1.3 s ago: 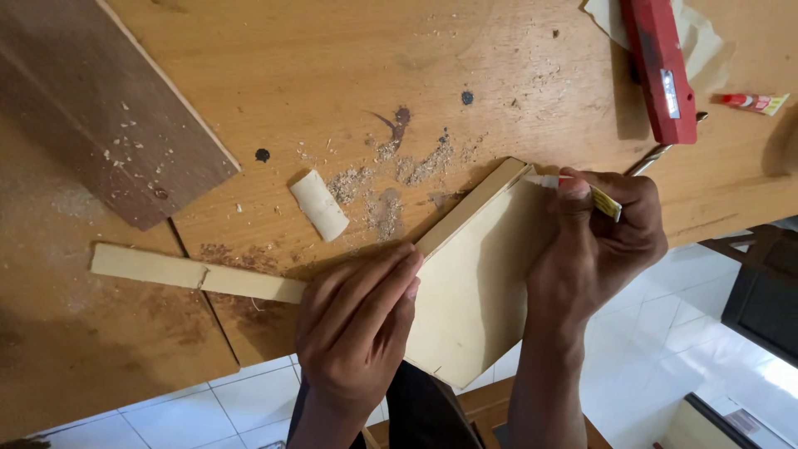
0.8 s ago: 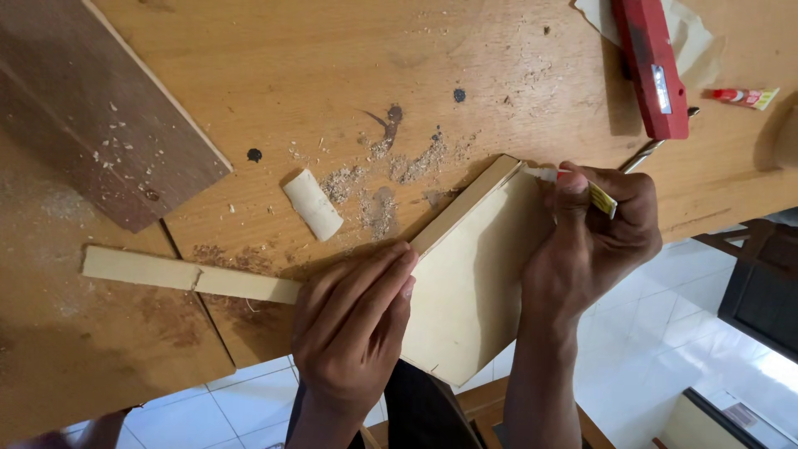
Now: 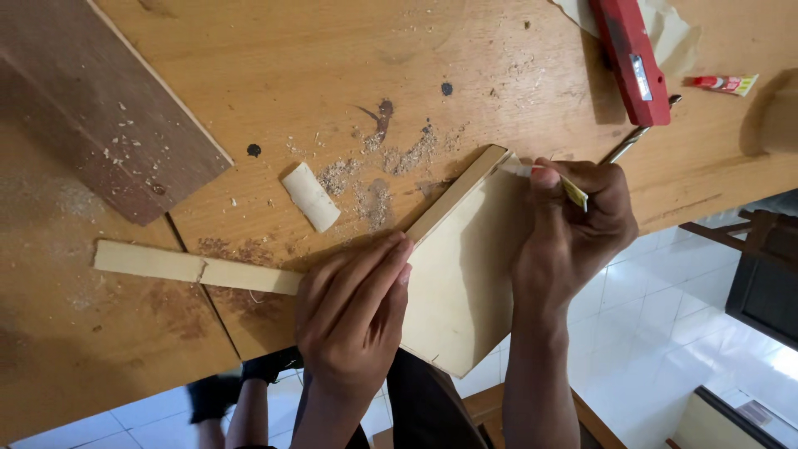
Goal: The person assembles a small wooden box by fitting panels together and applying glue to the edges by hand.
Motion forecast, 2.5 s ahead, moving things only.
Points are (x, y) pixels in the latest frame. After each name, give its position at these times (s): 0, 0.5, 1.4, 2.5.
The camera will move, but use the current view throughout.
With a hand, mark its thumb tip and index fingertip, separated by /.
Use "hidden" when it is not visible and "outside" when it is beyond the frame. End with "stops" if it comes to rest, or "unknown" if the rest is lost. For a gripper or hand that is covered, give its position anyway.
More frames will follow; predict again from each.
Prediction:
small super glue tube: (559, 182) (538, 202) (544, 201) (593, 99)
partly assembled wooden box with side strip: (454, 267) (454, 270) (459, 281) (417, 357)
left hand: (403, 259)/(407, 244) (400, 262)/(405, 244) (394, 268)/(406, 246) (307, 361)/(296, 350)
right hand: (544, 164)/(549, 179) (516, 183)/(527, 200) (527, 178)/(531, 198) (382, 218)/(355, 154)

